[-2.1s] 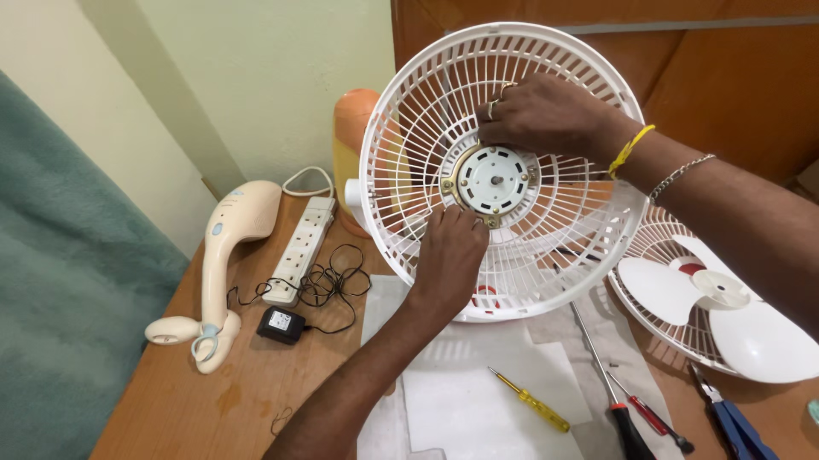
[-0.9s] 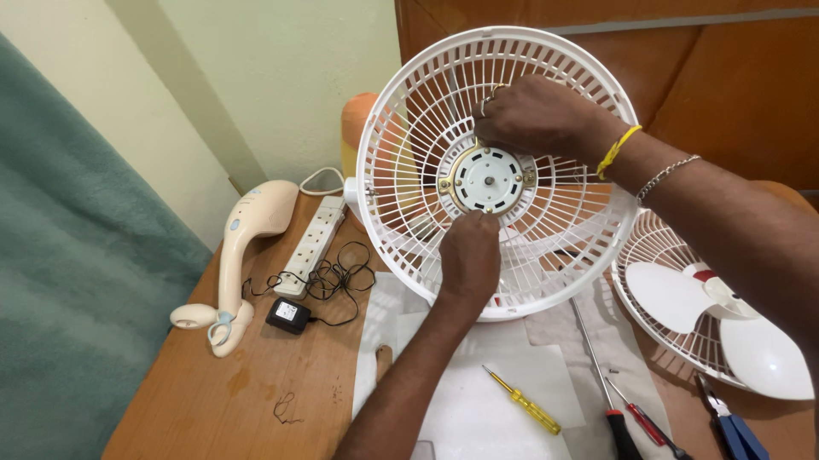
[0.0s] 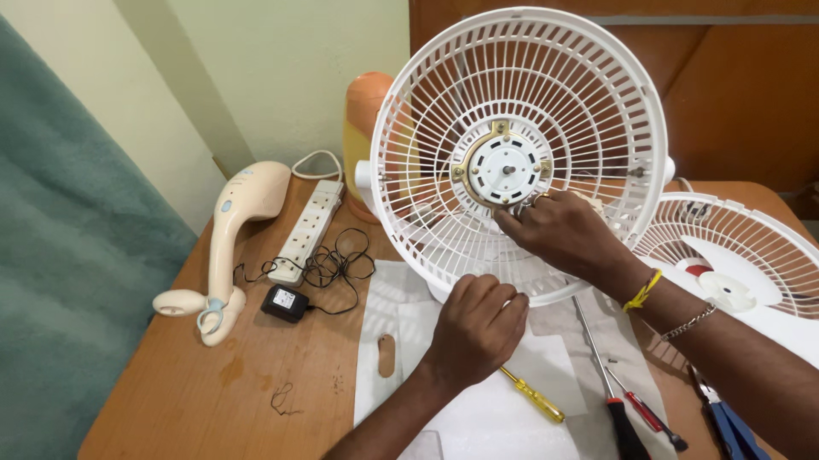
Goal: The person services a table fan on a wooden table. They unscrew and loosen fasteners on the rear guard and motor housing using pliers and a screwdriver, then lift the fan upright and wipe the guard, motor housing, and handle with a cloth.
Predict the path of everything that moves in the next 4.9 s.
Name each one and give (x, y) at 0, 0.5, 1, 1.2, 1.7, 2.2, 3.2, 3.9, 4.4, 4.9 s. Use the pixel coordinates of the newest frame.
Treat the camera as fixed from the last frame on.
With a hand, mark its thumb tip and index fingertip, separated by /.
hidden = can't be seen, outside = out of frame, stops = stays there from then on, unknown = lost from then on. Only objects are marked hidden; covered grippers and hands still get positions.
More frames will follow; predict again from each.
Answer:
crumpled beige cloth: (589, 204) (575, 220) (581, 218) (584, 217) (591, 215) (588, 221) (583, 233) (553, 253) (534, 267) (528, 261)
left hand: (523, 313)/(522, 299) (543, 395)/(542, 390) (452, 260)/(475, 250) (456, 224)/(488, 212) (465, 224)/(490, 211) (469, 223)/(493, 210) (474, 227)/(493, 215) (476, 219)/(500, 209) (475, 329)/(469, 331) (488, 215)/(491, 218)
right hand: (522, 223)/(508, 214) (510, 225)/(514, 230) (522, 223)/(504, 211) (517, 223)/(506, 211) (519, 225)/(505, 209) (517, 225)/(506, 208) (514, 230)/(517, 232) (510, 233)/(501, 217) (511, 229)/(509, 213) (504, 228)/(503, 213)

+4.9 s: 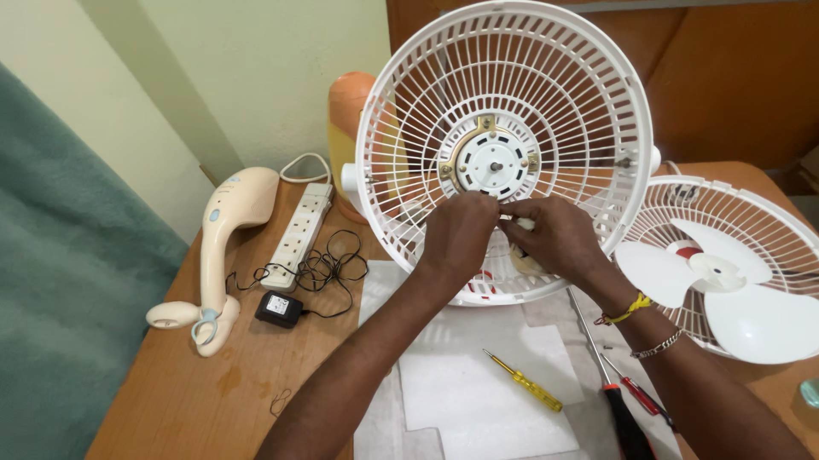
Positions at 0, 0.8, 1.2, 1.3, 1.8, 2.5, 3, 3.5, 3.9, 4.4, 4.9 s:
blue-handled pliers: (725, 407) (725, 407) (725, 407) (725, 407) (725, 407) (725, 407) (725, 407) (750, 445) (546, 284) (511, 262) (515, 262)
crumpled beige cloth: (525, 258) (528, 259) (527, 252) (526, 252) (670, 331) (650, 335) (635, 339) stops
left hand: (483, 215)/(486, 217) (487, 223)/(491, 223) (491, 224)/(495, 225) (490, 220)/(493, 222) (515, 298)/(491, 310) (509, 405)/(526, 393) (497, 398)/(513, 391) (538, 427)/(547, 394) (542, 325)/(528, 269) (495, 296)/(494, 257) (513, 279)/(506, 241)
right hand: (500, 226)/(497, 212) (504, 225)/(500, 212) (506, 222)/(503, 210) (507, 220)/(503, 208) (674, 259)/(639, 291) (586, 327)/(581, 316) (729, 401)/(731, 389) (720, 454)/(734, 432) (541, 307)/(548, 258) (546, 307)/(529, 258) (532, 301)/(529, 258)

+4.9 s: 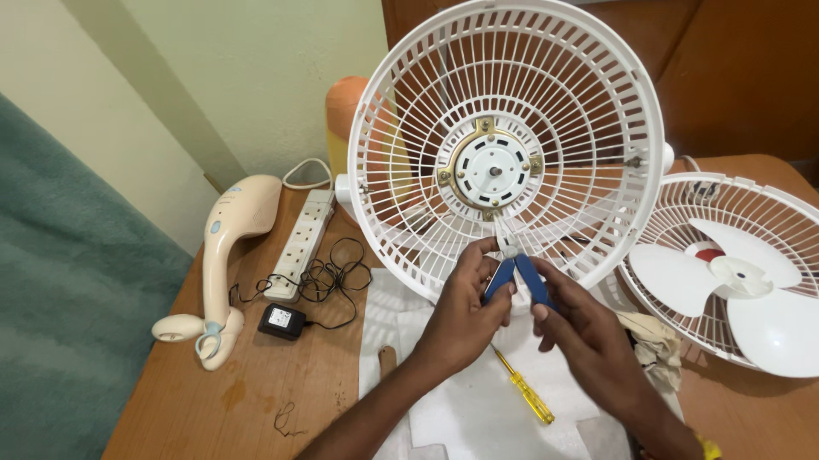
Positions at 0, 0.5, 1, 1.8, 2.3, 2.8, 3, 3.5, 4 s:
blue-handled pliers: (514, 268) (524, 303) (530, 334) (517, 316) (514, 285) (513, 281) (512, 264) (505, 261) (505, 262)
left hand: (516, 284)/(508, 242) (518, 288)/(531, 254) (522, 319)/(523, 274) (509, 307)/(519, 275) (503, 295)/(491, 241) (505, 284)/(500, 243) (500, 269)/(489, 234) (505, 263)/(480, 241) (558, 318)/(477, 238)
right hand: (536, 307)/(534, 260) (530, 299)/(513, 279) (532, 311)/(524, 297) (521, 338)/(512, 307) (515, 293)/(512, 248) (511, 281)/(507, 255) (509, 264)/(506, 245) (502, 258)/(501, 239) (499, 258)/(493, 239)

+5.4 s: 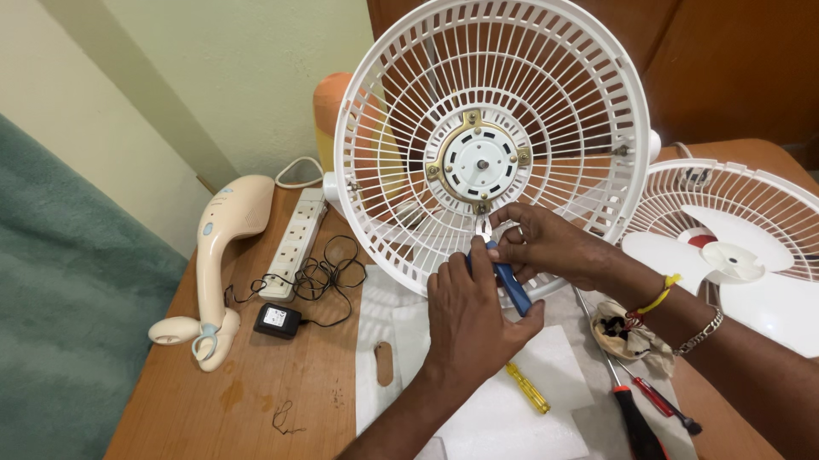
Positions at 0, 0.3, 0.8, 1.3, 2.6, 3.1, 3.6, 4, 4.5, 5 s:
blue-handled pliers: (493, 256) (486, 256) (484, 251) (482, 252) (435, 317) (452, 353) (471, 361) (467, 355) (468, 346) (462, 350)
left hand: (539, 307)/(476, 240) (516, 302)/(482, 241) (498, 289)/(472, 236) (497, 288)/(476, 251) (456, 338)/(422, 297) (471, 361)/(461, 326) (471, 376)/(476, 345) (469, 370)/(474, 339) (470, 365)/(472, 333) (466, 299)/(478, 288)
right hand: (491, 253)/(487, 232) (493, 249)/(488, 230) (501, 230)/(498, 219) (501, 220)/(490, 205) (489, 221)/(490, 210) (498, 214)/(499, 209) (504, 214)/(491, 206) (507, 205)/(493, 200) (502, 214)/(502, 212) (507, 210)/(500, 208)

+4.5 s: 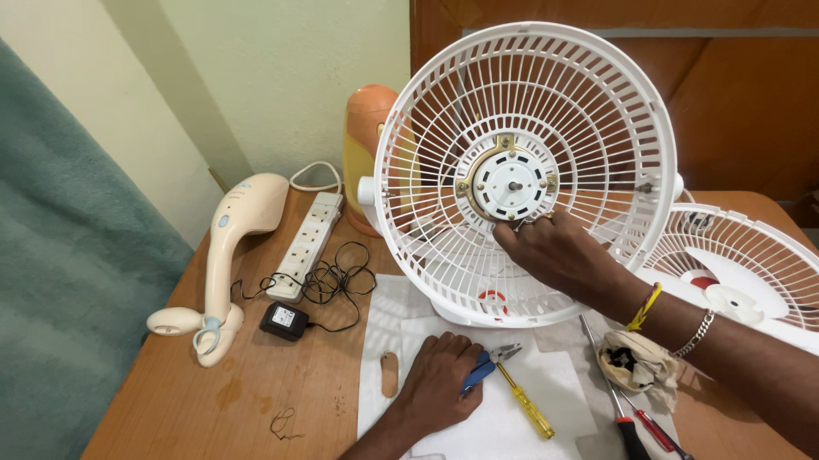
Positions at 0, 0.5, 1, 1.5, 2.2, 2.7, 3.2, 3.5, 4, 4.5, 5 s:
left hand: (476, 385)/(480, 352) (476, 318)/(489, 308) (480, 253)/(494, 233) (471, 235)/(497, 227) (460, 304)/(476, 303) (462, 332)/(472, 330) (476, 354)/(483, 344) (499, 250)/(497, 250) (493, 241)/(498, 243) (495, 244)/(497, 249) (493, 249)/(499, 249)
right hand: (523, 238)/(523, 236) (528, 234)/(521, 232) (522, 238)/(513, 227) (526, 237)/(505, 222) (524, 237)/(516, 230) (528, 240)/(507, 224) (530, 229)/(500, 215) (510, 238)/(522, 235) (523, 251)/(508, 230) (514, 253)/(500, 233) (520, 255)/(503, 237)

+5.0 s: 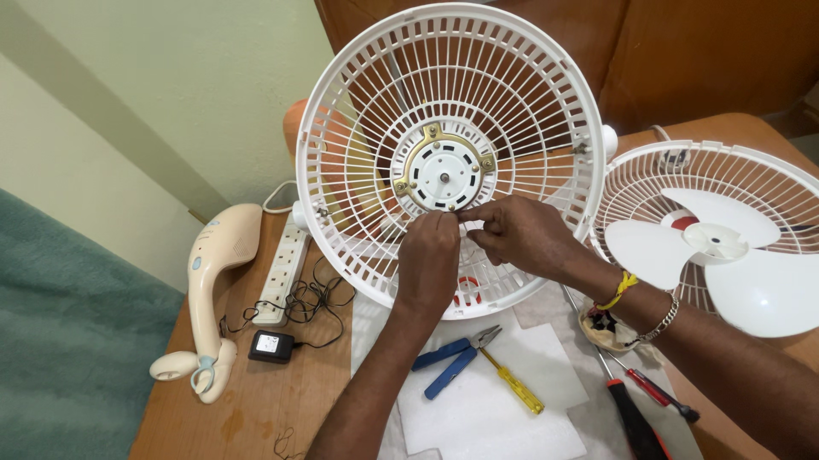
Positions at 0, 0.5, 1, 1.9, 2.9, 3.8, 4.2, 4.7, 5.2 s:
left hand: (449, 236)/(454, 235) (449, 237)/(454, 236) (453, 236)/(456, 234) (447, 230)/(451, 230) (454, 223)/(454, 229) (482, 289)/(476, 278) (531, 395)/(537, 385) (522, 392)/(528, 384) (522, 390)/(525, 381)
right hand: (477, 236)/(459, 221) (472, 233)/(457, 217) (472, 237)/(460, 221) (482, 232)/(466, 217) (477, 233)/(456, 217) (476, 213)/(476, 211) (471, 209)/(468, 204) (470, 223)/(474, 230) (480, 218)/(464, 212)

